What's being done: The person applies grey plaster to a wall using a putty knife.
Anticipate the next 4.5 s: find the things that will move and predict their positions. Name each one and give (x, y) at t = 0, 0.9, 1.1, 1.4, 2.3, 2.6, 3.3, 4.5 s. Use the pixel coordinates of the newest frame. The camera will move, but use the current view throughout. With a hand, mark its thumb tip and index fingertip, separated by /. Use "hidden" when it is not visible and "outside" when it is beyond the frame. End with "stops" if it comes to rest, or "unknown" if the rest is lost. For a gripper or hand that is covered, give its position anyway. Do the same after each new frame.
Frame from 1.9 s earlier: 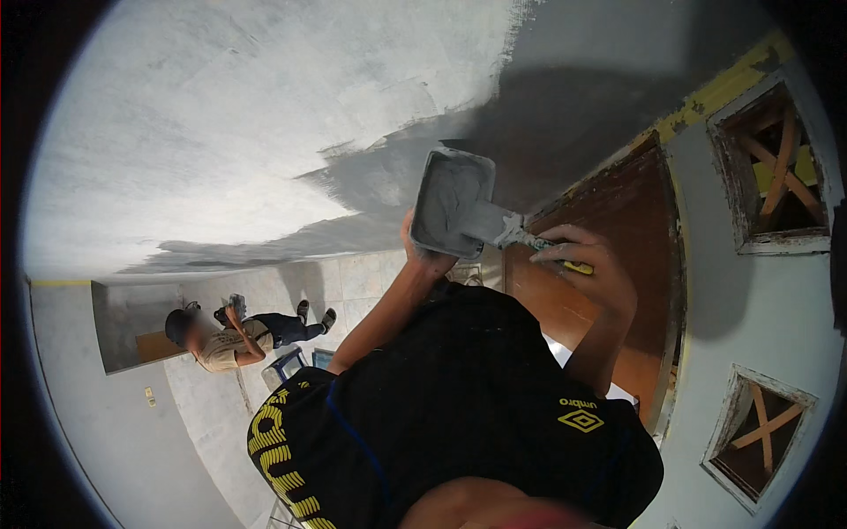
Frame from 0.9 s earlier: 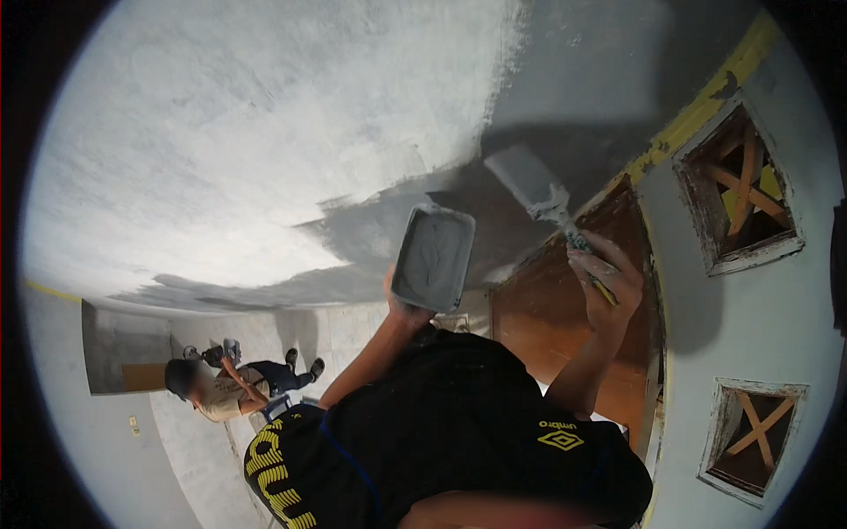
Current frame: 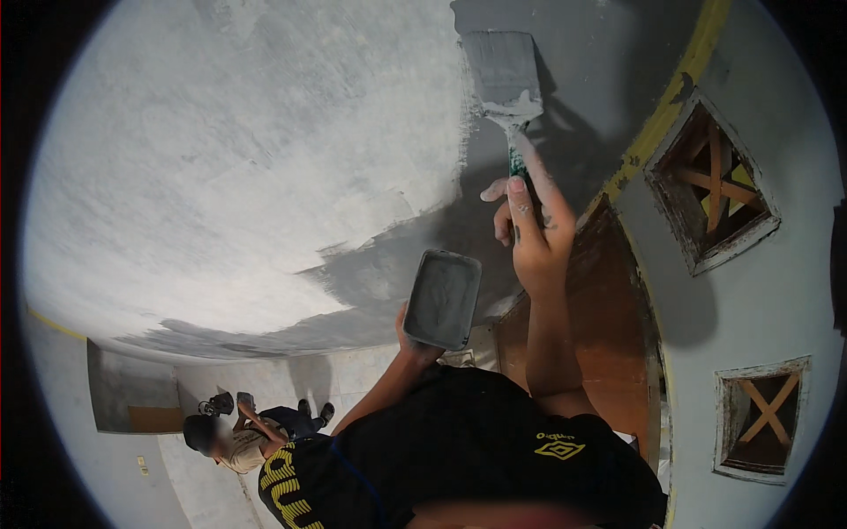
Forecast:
rectangular plastic tub of grey paint: (442, 300) (446, 294) (447, 296) (445, 305) (434, 303) (439, 295) (444, 293) (481, 290)
wide paint brush: (510, 112) (506, 84) (496, 163) (499, 229) (490, 247) (499, 209) outside outside
left hand: (412, 296)/(441, 280) (415, 289)/(444, 273) (417, 291)/(445, 276) (416, 299)/(444, 285) (404, 300)/(431, 283) (410, 292)/(438, 276) (416, 288)/(443, 275) (457, 279)/(486, 275)
right hand: (516, 182)/(517, 141) (519, 123)/(501, 156) (508, 191)/(497, 220) (507, 251)/(500, 276) (499, 267)/(494, 289) (503, 235)/(490, 240) outside outside

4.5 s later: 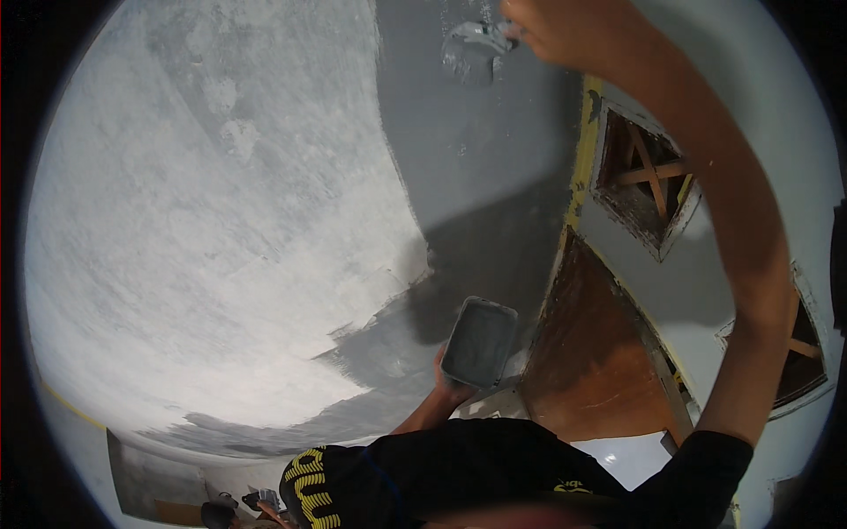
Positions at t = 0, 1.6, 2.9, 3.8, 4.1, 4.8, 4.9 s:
rectangular plastic tub of grey paint: (479, 343) (476, 336) (482, 341) (472, 335) (471, 333) (470, 325) (473, 324)
wide paint brush: (484, 40) hidden (548, 53) (533, 55) (528, 56) outside outside
left hand: (455, 338)/(480, 328) (450, 334)/(475, 323) (457, 332)/(487, 322) (443, 330)/(470, 319) (442, 326)/(471, 316) (445, 322)/(471, 311) (448, 321)/(474, 311)
right hand: (532, 27)/(542, 23) outside (573, 55)/(586, 54) outside (544, 38)/(568, 38) outside unknown

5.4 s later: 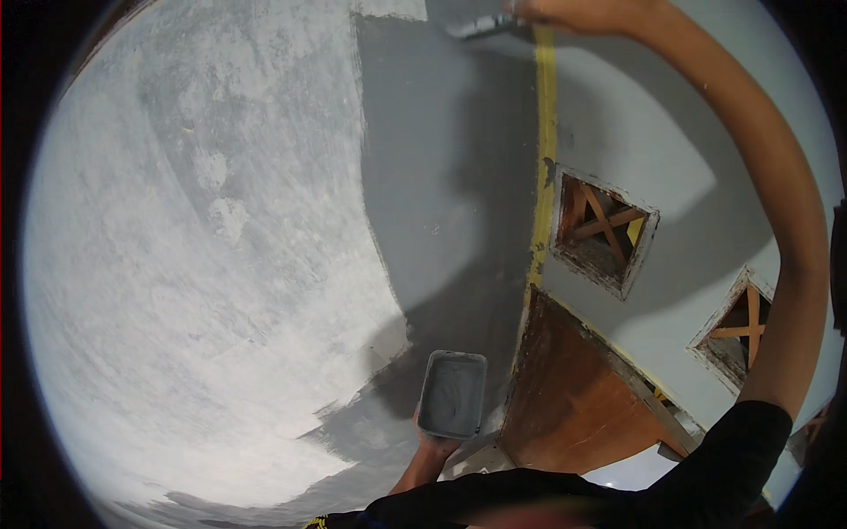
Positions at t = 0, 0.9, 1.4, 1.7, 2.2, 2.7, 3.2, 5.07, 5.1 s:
rectangular plastic tub of grey paint: (453, 395) (457, 389) (461, 389) (466, 385) (467, 386) (474, 385) (475, 389) (469, 393) (470, 395)
wide paint brush: (495, 24) (512, 4) (521, 18) (527, 38) (536, 73) (543, 107) hidden (497, 101) (500, 111)
left hand: (427, 394)/(450, 380) (433, 392)/(457, 378) (434, 389)/(457, 376) (439, 387)/(463, 374) (440, 387)/(465, 374) (448, 385)/(476, 371) (449, 387)/(477, 373) (437, 397)/(466, 380) (438, 397)/(466, 381)
right hand: (547, 11)/(554, 6) outside (560, 14)/(573, 9) outside outside (590, 89)/(600, 83) outside (554, 83)/(563, 83) (556, 91)/(565, 90)

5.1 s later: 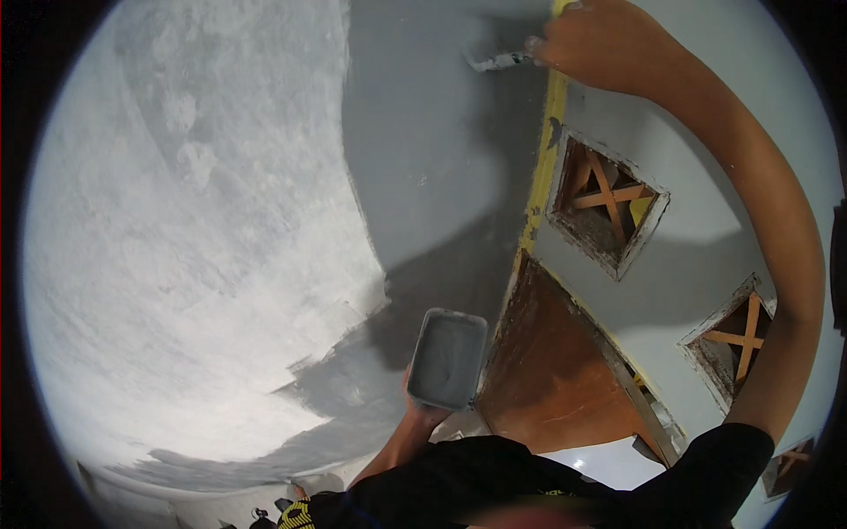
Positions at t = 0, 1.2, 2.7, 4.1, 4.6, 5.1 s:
rectangular plastic tub of grey paint: (447, 360) (398, 358) (333, 396) (398, 343) (406, 341) (419, 335)
wide paint brush: (508, 60) (405, 343) (378, 352) hidden outside outside
left hand: (414, 358)/(445, 344) (360, 363)/(387, 336) (305, 420)/(316, 392) (357, 347)/(387, 326) (367, 341)/(399, 322) (379, 337)/(410, 321)
right hand: (573, 47)/(584, 48) (426, 314)/(423, 309) (394, 326)/(402, 327) outside outside outside

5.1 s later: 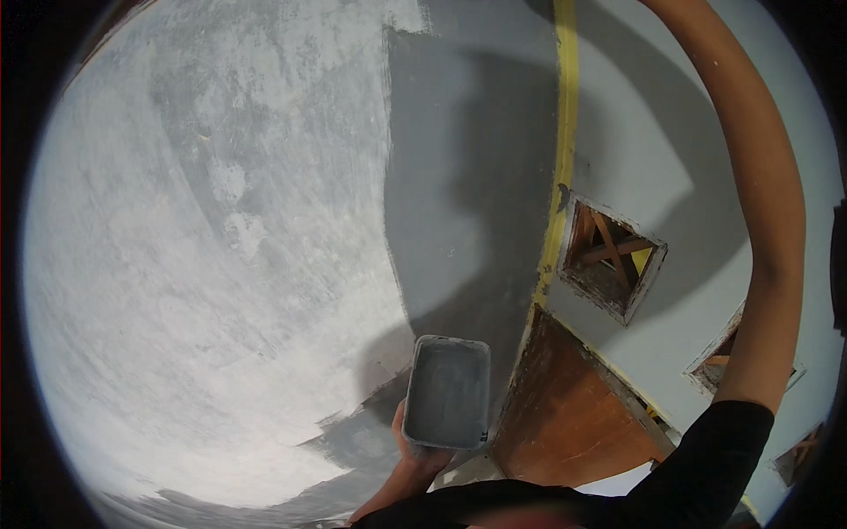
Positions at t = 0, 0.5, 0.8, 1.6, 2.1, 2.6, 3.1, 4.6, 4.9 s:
rectangular plastic tub of grey paint: (447, 391) (437, 394) (441, 389) (445, 384) (443, 380) (451, 375) stops
wide paint brush: (474, 35) (466, 65) (426, 22) (410, 4) (456, 33) hidden hidden hidden hidden
left hand: (410, 395)/(438, 379) (401, 399)/(428, 380) (406, 394)/(434, 377) (409, 390)/(439, 371) (407, 385)/(435, 366) (417, 378)/(445, 360) (423, 376)/(449, 360) stops
right hand: outside (515, 43)/(531, 37) outside outside (526, 18)/(539, 14) outside outside (585, 10)/(588, 6) outside

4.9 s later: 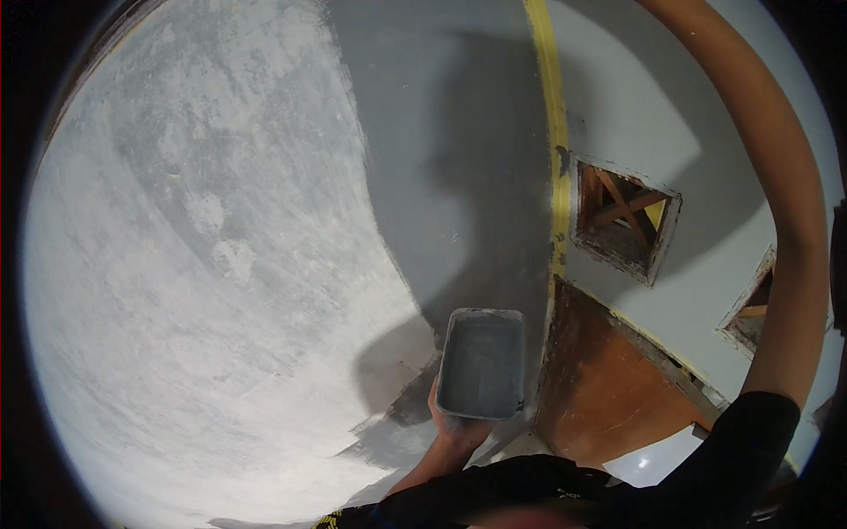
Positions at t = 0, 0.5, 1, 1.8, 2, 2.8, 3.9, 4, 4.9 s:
rectangular plastic tub of grey paint: (482, 364) (494, 369) (492, 373) (480, 375) (482, 375) (485, 394) (481, 384) (480, 380) (450, 389)
wide paint brush: hidden hidden hidden (524, 115) (537, 189) (494, 369) (493, 341) (486, 321) (506, 329)
left hand: (443, 369)/(474, 348) (457, 375)/(490, 354) (454, 380)/(486, 358) (440, 383)/(472, 358) (441, 382)/(475, 358) (451, 397)/(478, 380) (444, 388)/(473, 371) (441, 384)/(471, 365) (414, 414)/(445, 373)
right hand: outside outside outside (588, 112)/(564, 101) (594, 185)/(572, 178) (545, 337)/(520, 337) (553, 312)/(523, 316) (551, 291)/(518, 289) (565, 283)/(536, 294)

